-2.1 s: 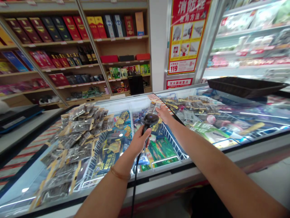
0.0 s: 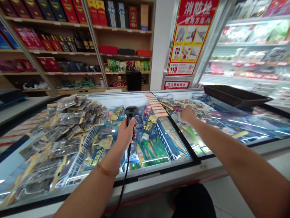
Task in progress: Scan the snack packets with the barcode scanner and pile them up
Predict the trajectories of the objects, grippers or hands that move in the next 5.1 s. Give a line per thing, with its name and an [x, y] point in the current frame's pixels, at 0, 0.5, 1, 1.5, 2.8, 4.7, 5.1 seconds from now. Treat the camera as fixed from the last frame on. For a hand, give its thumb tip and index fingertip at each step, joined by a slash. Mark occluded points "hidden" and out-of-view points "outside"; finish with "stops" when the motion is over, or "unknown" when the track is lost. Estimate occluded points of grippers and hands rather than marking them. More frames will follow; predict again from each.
black corded barcode scanner: [131, 114] [130, 116] [134, 117] [135, 118] [98, 108] [136, 117] [141, 120]
clear snack packet with tan edges: hidden [152, 120] [151, 115] [144, 114] [130, 104] hidden hidden
clear snack packet with tan edges: hidden hidden hidden hidden hidden [169, 99] [151, 107]
left hand: [136, 117]/[133, 122] [135, 118]/[133, 123] [139, 120]/[136, 125] [140, 121]/[137, 125] [104, 109]/[105, 117] [140, 121]/[137, 123] [145, 124]/[141, 128]
right hand: [178, 111]/[178, 112] [154, 120]/[153, 120] [151, 117]/[155, 115] [140, 122]/[143, 118] [129, 105]/[130, 106] [169, 97]/[168, 99] [150, 107]/[151, 106]

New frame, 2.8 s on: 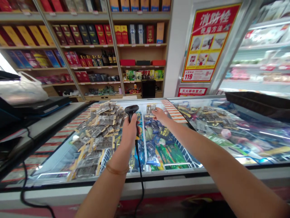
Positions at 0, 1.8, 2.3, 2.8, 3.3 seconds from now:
black corded barcode scanner: [131, 112] [159, 121] [164, 124] [169, 126] [158, 122]
clear snack packet with tan edges: hidden [187, 105] [171, 113] stops
left hand: [137, 113]/[135, 120] [164, 125]/[160, 127] [169, 128]/[163, 131] [173, 132]/[167, 135] [163, 124]/[159, 129]
right hand: [150, 111]/[150, 111] [188, 104]/[187, 105] [169, 112]/[170, 112] stops

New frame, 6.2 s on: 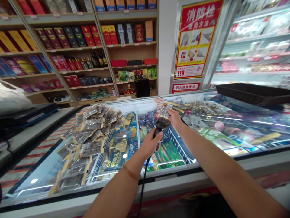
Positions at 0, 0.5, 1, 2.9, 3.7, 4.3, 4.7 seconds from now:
black corded barcode scanner: [161, 125] [161, 125] [148, 120] [150, 119] [148, 122] [154, 123] [157, 124]
left hand: [165, 132]/[161, 136] [165, 131]/[160, 136] [154, 122]/[151, 128] [155, 123]/[151, 129] [152, 125]/[149, 130] [158, 129]/[154, 134] [160, 131]/[157, 133]

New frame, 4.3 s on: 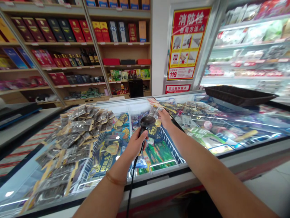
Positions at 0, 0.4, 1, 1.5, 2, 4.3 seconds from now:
black corded barcode scanner: [146, 124] [149, 125] [105, 117] [50, 126] [121, 115] [140, 121]
clear snack packet with tan edges: [155, 111] [156, 112] [144, 110] [103, 116] hidden hidden
left hand: [150, 130]/[146, 135] [152, 132]/[149, 134] [112, 117]/[112, 124] [60, 123]/[63, 132] [127, 115]/[125, 122] [145, 124]/[144, 128]
right hand: [156, 109]/[158, 111] [156, 109]/[156, 111] [141, 110]/[144, 111] [108, 110]/[110, 110] [165, 110]/[164, 110] unknown

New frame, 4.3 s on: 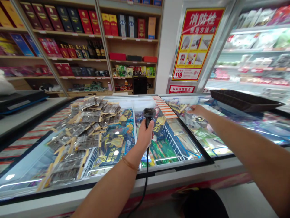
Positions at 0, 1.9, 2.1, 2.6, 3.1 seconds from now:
black corded barcode scanner: [149, 116] [118, 107] [97, 106] [94, 107] [145, 113]
clear snack packet with tan edges: hidden [147, 106] [133, 104] hidden hidden
left hand: [154, 119]/[151, 123] [125, 109]/[122, 116] [105, 108]/[104, 116] [99, 107]/[100, 115] [151, 114]/[147, 121]

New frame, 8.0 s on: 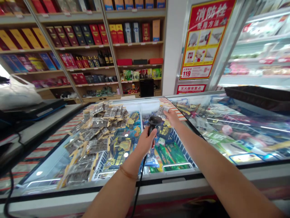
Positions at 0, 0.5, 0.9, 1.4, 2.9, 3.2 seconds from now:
black corded barcode scanner: [154, 123] [157, 123] [157, 123] [114, 110] [167, 113] [173, 117]
clear snack packet with tan edges: [163, 111] [163, 111] [163, 112] [145, 107] hidden hidden
left hand: [159, 128]/[154, 132] [161, 128]/[156, 133] [160, 129]/[156, 133] [121, 109]/[120, 118] unknown
right hand: [161, 110]/[162, 111] [163, 109]/[163, 110] [164, 109]/[163, 110] [144, 105]/[148, 108] [163, 126]/[161, 122] [172, 132]/[170, 126]

